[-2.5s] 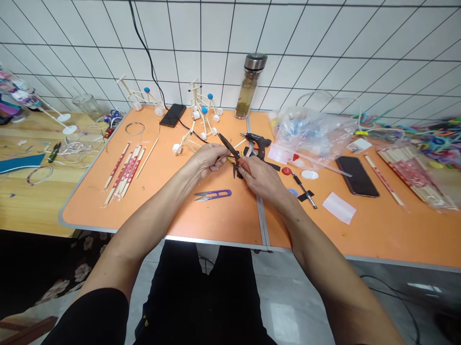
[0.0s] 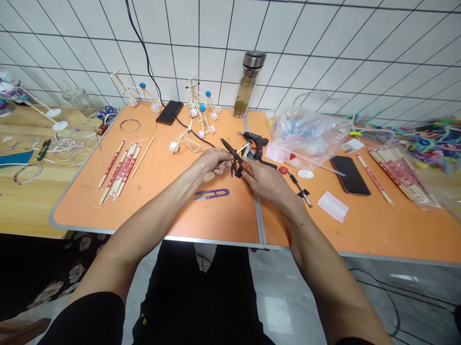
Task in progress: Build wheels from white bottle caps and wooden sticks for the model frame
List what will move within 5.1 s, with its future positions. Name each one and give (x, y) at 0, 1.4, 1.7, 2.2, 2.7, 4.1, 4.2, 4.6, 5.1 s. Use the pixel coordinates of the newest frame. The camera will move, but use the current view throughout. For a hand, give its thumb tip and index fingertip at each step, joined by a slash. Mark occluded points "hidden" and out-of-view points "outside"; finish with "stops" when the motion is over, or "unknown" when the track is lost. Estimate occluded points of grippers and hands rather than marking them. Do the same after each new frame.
red-handled long-nose pliers: (238, 160) (224, 174) (225, 179) (229, 180) (234, 182) stops
wooden stick: (241, 150) (187, 188) (188, 187) (213, 173) (217, 162) (209, 128) stops
left hand: (234, 160)/(228, 158) (191, 187)/(189, 187) (197, 182)/(193, 181) (215, 176)/(209, 174) (218, 161)/(209, 163) (212, 168)/(210, 174) stops
right hand: (243, 171)/(238, 167) (226, 185)/(232, 183) (224, 181)/(224, 173) (215, 174)/(212, 174) (224, 158)/(220, 162) (212, 126)/(211, 127) (212, 126)/(211, 127) (215, 120)/(213, 121) (214, 126)/(213, 125)

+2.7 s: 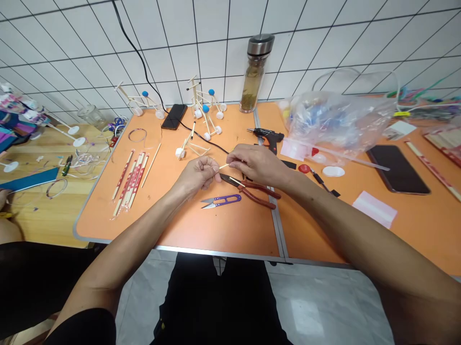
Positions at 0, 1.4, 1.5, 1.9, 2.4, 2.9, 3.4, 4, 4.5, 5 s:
wooden stick: (224, 167) (214, 129) stops
left hand: (225, 167)/(215, 170) (220, 173)/(219, 180) stops
right hand: (232, 162)/(228, 166) (218, 126)/(217, 127) (218, 126)/(217, 127) (220, 120)/(218, 121) (220, 126)/(218, 126) (219, 127)/(215, 126) (219, 131)/(217, 129) (221, 130)/(220, 129) (220, 130)/(222, 127) (223, 126)/(221, 127)

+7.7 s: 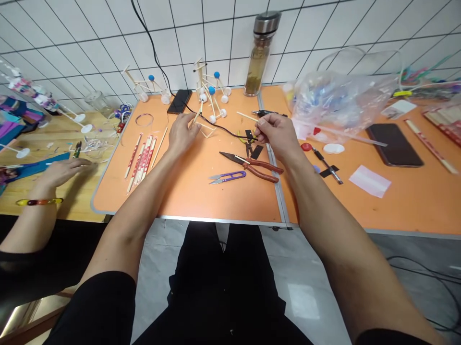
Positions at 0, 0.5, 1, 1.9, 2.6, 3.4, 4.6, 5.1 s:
wooden stick: (248, 117) (249, 116) (255, 109) (267, 97) (229, 128) (220, 139) (235, 132) (227, 130)
short wooden stick: hidden hidden hidden (219, 138) (227, 138) hidden hidden (208, 131)
left hand: (202, 126)/(199, 117) (201, 116)/(196, 117) (222, 153)/(227, 151) (212, 144)/(213, 145) (227, 135)/(223, 133) (218, 120)/(220, 139) (230, 128)/(224, 145) (222, 129)/(218, 145)
right hand: (251, 119)/(257, 127) (253, 117)/(259, 127) (262, 110)/(265, 121) (273, 104)/(273, 113) (232, 139)/(232, 145) (225, 142)/(225, 143) (245, 131)/(246, 133) (257, 142)/(251, 143)

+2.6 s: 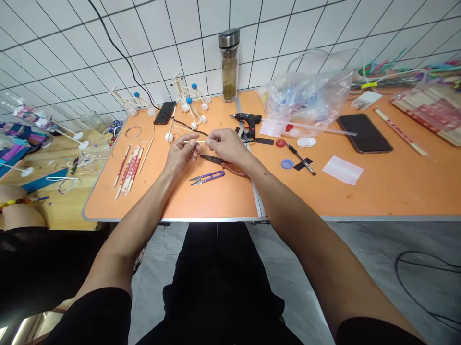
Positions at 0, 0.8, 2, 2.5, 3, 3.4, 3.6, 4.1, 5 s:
wooden stick: (202, 133) (196, 144) (208, 136) (201, 135) stops
short wooden stick: (200, 142) hidden hidden (184, 137) stops
yellow-handled small pliers: (227, 146) (227, 146) (227, 146) (227, 146) (225, 144) (225, 122) (227, 117) (234, 117) (283, 110)
left hand: (198, 139)/(198, 138) (191, 127)/(196, 144) (202, 133)/(199, 148) (196, 135)/(194, 149) stops
right hand: (207, 142)/(208, 148) (200, 146)/(202, 147) (217, 134)/(220, 136) (234, 144)/(231, 145) (229, 143)/(227, 145) (222, 130)/(230, 131) (223, 124)/(233, 126) (231, 127)/(239, 124) (271, 107)/(272, 108)

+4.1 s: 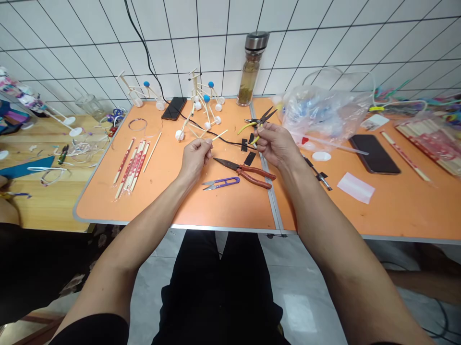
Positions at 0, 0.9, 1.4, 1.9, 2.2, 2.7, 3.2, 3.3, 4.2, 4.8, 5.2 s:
wooden stick: (219, 135) (219, 136) (220, 136) (220, 137) (221, 137) (228, 139) (228, 142) (229, 142) (231, 145) (227, 148) (226, 151)
yellow-handled small pliers: (259, 122) (307, 120) (341, 133) (335, 136) (329, 144) (329, 144) (329, 144) (329, 144) hidden hidden hidden
left hand: (211, 136)/(210, 150) (213, 135)/(210, 151) (215, 136)/(211, 150) (215, 136)/(211, 150) (216, 135)/(213, 151) (216, 133)/(217, 148) (223, 141)/(216, 149) (223, 141)/(216, 149) (228, 148)/(221, 156) (223, 154)/(221, 160) (223, 154)/(220, 160)
right hand: (253, 131)/(261, 129) (292, 116)/(294, 118) (327, 124)/(330, 119) (324, 126)/(332, 119) (271, 111)/(277, 115) (232, 128)/(241, 140) (234, 126)/(239, 142) (235, 123)/(239, 141) (235, 128)/(240, 141) (226, 135)/(233, 149) (225, 134)/(233, 151)

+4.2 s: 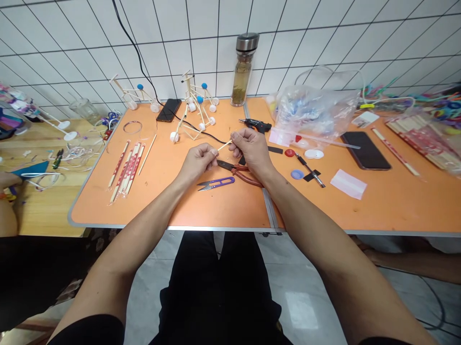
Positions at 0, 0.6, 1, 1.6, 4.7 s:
right hand: (227, 128)/(233, 141) (219, 136)/(227, 150) (218, 135)/(226, 151) (216, 142)/(221, 151) unknown

